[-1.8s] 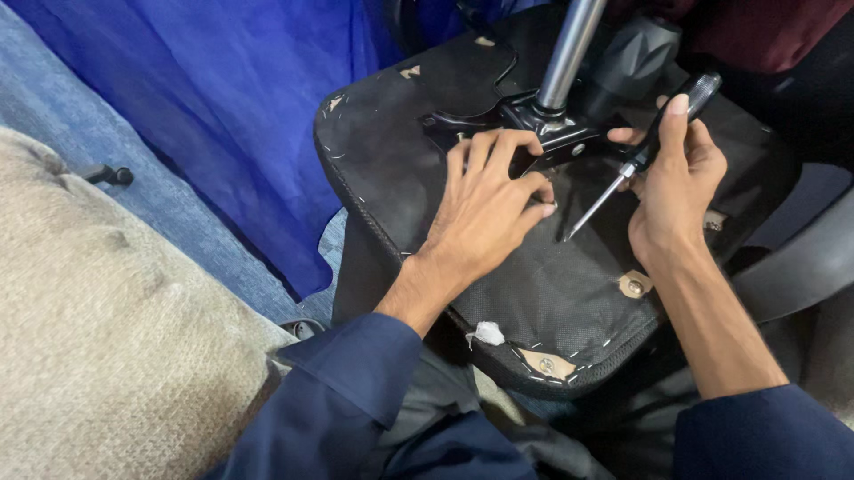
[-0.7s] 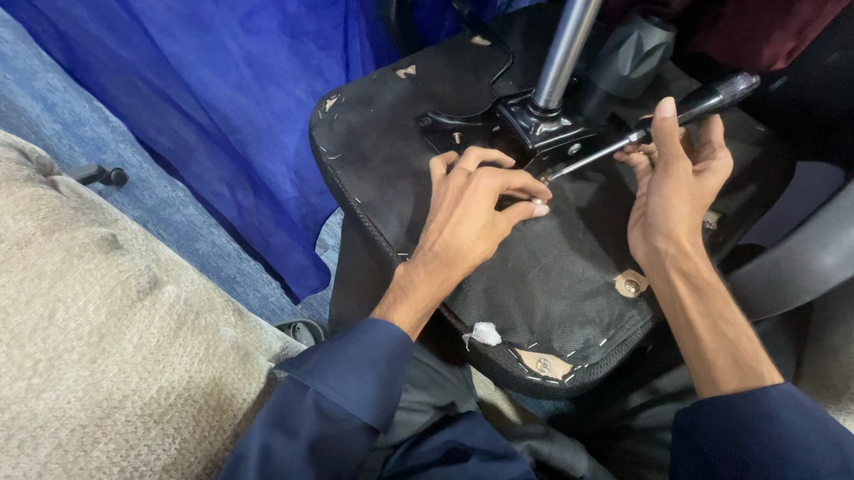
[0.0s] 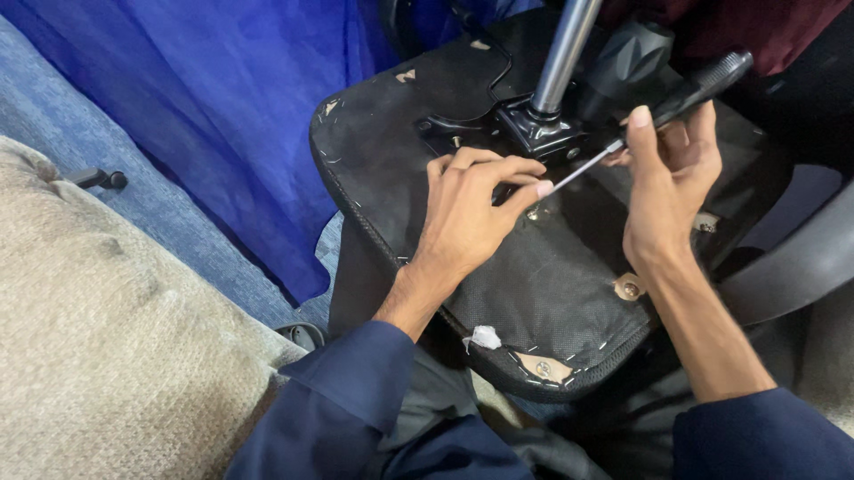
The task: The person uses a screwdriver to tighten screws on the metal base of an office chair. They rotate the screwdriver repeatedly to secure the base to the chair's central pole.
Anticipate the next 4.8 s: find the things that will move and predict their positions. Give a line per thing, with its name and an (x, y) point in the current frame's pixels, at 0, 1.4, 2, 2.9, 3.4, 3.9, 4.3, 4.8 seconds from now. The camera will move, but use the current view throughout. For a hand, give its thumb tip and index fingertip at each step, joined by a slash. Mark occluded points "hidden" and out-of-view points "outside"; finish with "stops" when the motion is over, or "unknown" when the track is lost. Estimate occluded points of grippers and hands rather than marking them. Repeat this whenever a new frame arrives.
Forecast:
black-handled screwdriver: (640, 129) (614, 107) (613, 105) (621, 103) (619, 102) (607, 104) (626, 116) (629, 112)
left hand: (547, 189)/(540, 172) (572, 172)/(573, 147) (581, 171)/(574, 153) (587, 181)/(581, 157) (585, 179)/(576, 171) (576, 181)/(570, 178) (573, 161)/(573, 150) (549, 148)/(557, 142)
right hand: (640, 111)/(653, 102) (626, 116)/(666, 65) (624, 112)/(608, 91) (617, 110)/(608, 87) (619, 112)/(597, 87) (610, 117)/(596, 93) (639, 108)/(617, 84) (638, 107)/(627, 73)

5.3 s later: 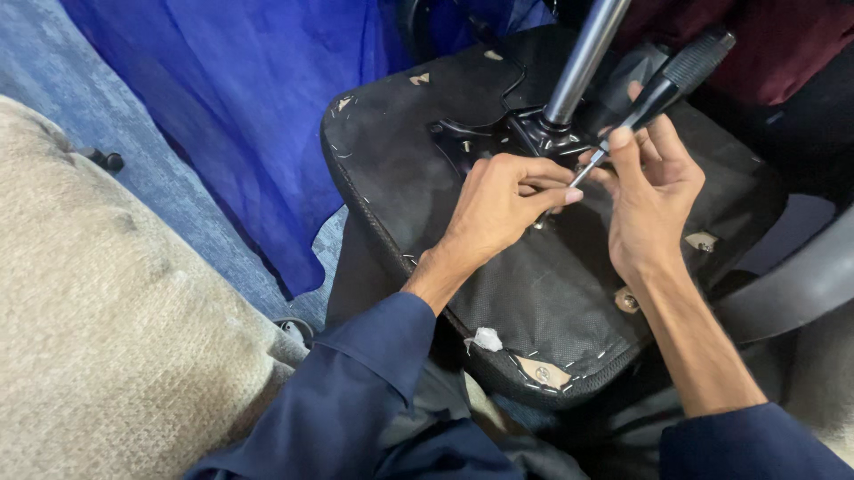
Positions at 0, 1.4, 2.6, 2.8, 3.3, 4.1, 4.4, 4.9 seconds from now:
black-handled screwdriver: (630, 125) (621, 128) (612, 123) (613, 120) (616, 125) (636, 133) (640, 128) (617, 132)
left hand: (577, 195)/(575, 182) (573, 158)/(578, 160) (571, 196)/(577, 172) (571, 198)/(574, 181) (575, 191)/(577, 184) (572, 188)/(576, 175) (558, 158)/(564, 143) (572, 190)/(572, 176)
right hand: (617, 125)/(630, 80) (620, 122)/(618, 99) (626, 120)/(613, 96) (610, 129)/(611, 105) (620, 137)/(615, 110) (620, 136)/(624, 114) (636, 120)/(634, 100) (584, 139)/(622, 109)

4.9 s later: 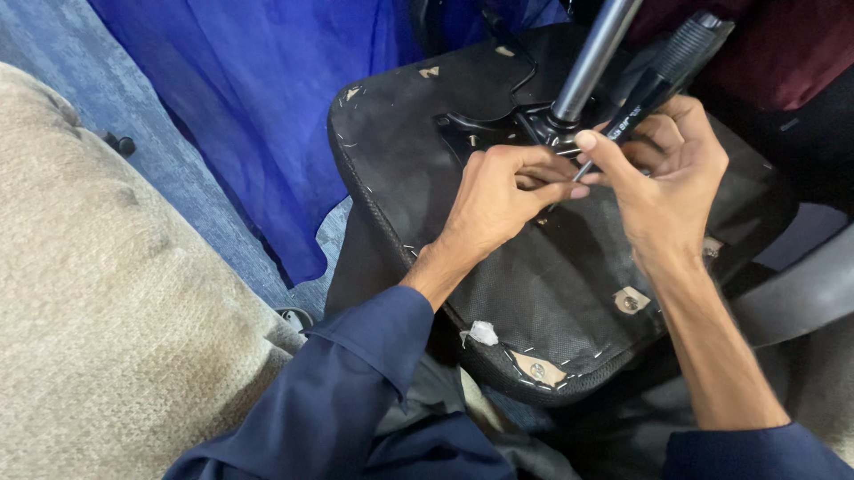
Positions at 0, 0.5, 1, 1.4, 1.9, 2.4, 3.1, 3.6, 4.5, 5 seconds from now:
black-handled screwdriver: (622, 125) (623, 123) (611, 125) (639, 134) (646, 136) (646, 132) stops
left hand: (575, 183)/(575, 169) (589, 191)/(585, 166) (575, 189)/(583, 175) (575, 193)/(583, 174) (575, 199)/(576, 181) (590, 187)/(585, 167) (581, 198)/(580, 186) (583, 197)/(581, 190) (592, 198)/(584, 178) (592, 203)/(584, 184)
right hand: (589, 132)/(628, 102) (615, 131)/(637, 88) (618, 137)/(646, 77) (601, 131)/(623, 114) (605, 139)/(634, 117) (607, 149)/(632, 111) (613, 139)/(624, 104) (616, 142)/(630, 107) (617, 152)/(631, 102) (626, 139)/(632, 103)

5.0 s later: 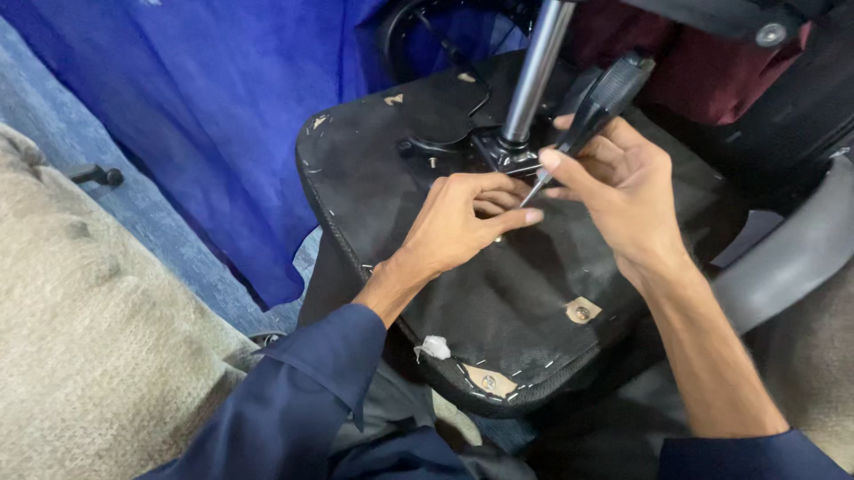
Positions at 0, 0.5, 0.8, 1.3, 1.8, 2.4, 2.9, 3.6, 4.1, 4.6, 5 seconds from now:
right hand: (551, 157)/(558, 123) (547, 164)/(554, 132) (559, 153)/(555, 120) (548, 155)/(547, 128) (543, 160)/(556, 128) (562, 151)/(560, 115) (561, 154)/(561, 120) (546, 162)/(549, 125) (553, 152)/(559, 126) (540, 168)/(551, 139) (549, 158)/(558, 128)

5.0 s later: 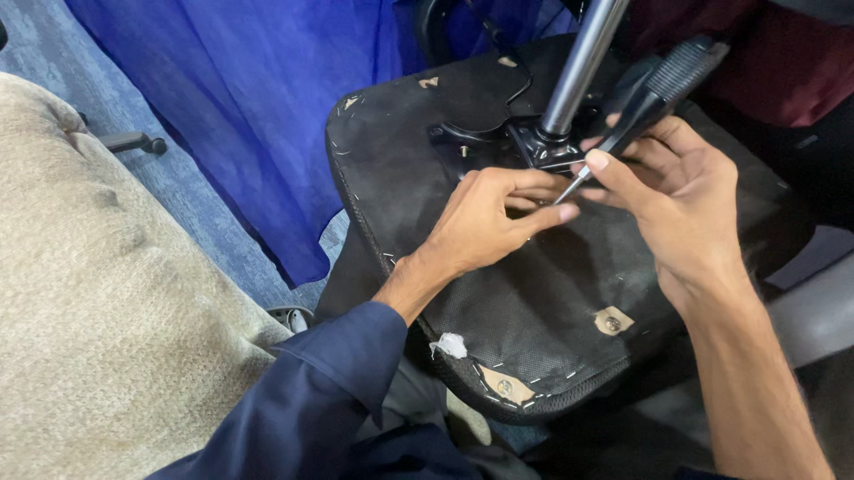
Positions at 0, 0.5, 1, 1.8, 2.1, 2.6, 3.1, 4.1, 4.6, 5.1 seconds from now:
left hand: (571, 209)/(573, 182) (567, 215)/(567, 192) (561, 212)/(560, 196) (558, 211)/(564, 194) (560, 202)/(575, 186) (559, 208)/(576, 196) (562, 204)/(569, 196) (559, 202)/(569, 193) (556, 198)/(565, 191) (561, 202)/(569, 198)
right hand: (593, 154)/(606, 121) (587, 158)/(594, 129) (580, 166)/(588, 135) (599, 153)/(604, 112) (610, 150)/(608, 123) (619, 149)/(610, 121) (607, 159)/(600, 121) (607, 155)/(601, 123) (605, 154)/(601, 119) (605, 150)/(607, 114)

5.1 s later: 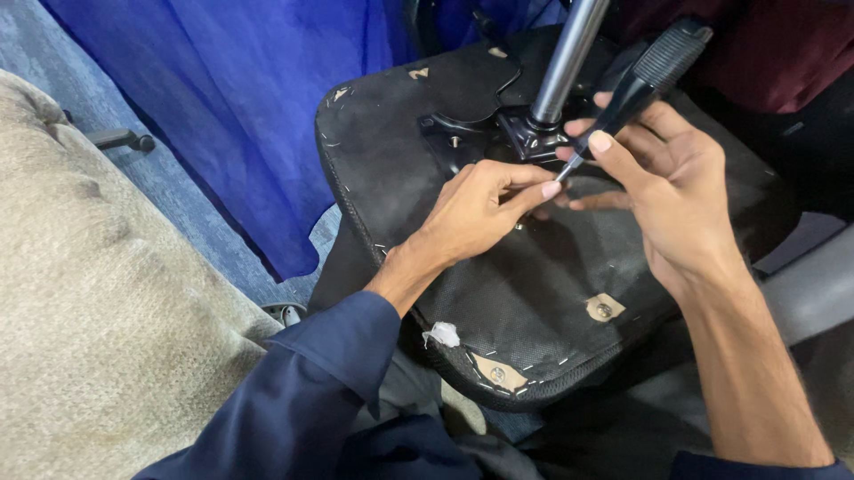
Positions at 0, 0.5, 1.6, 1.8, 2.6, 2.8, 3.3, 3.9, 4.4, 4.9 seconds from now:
right hand: (595, 138)/(597, 102) (594, 137)/(597, 99) (576, 150)/(589, 119) (599, 143)/(597, 107) (572, 154)/(587, 124) (607, 136)/(604, 100) (604, 132)/(606, 94) (599, 148)/(601, 97) (600, 146)/(600, 96) (598, 144)/(592, 103)

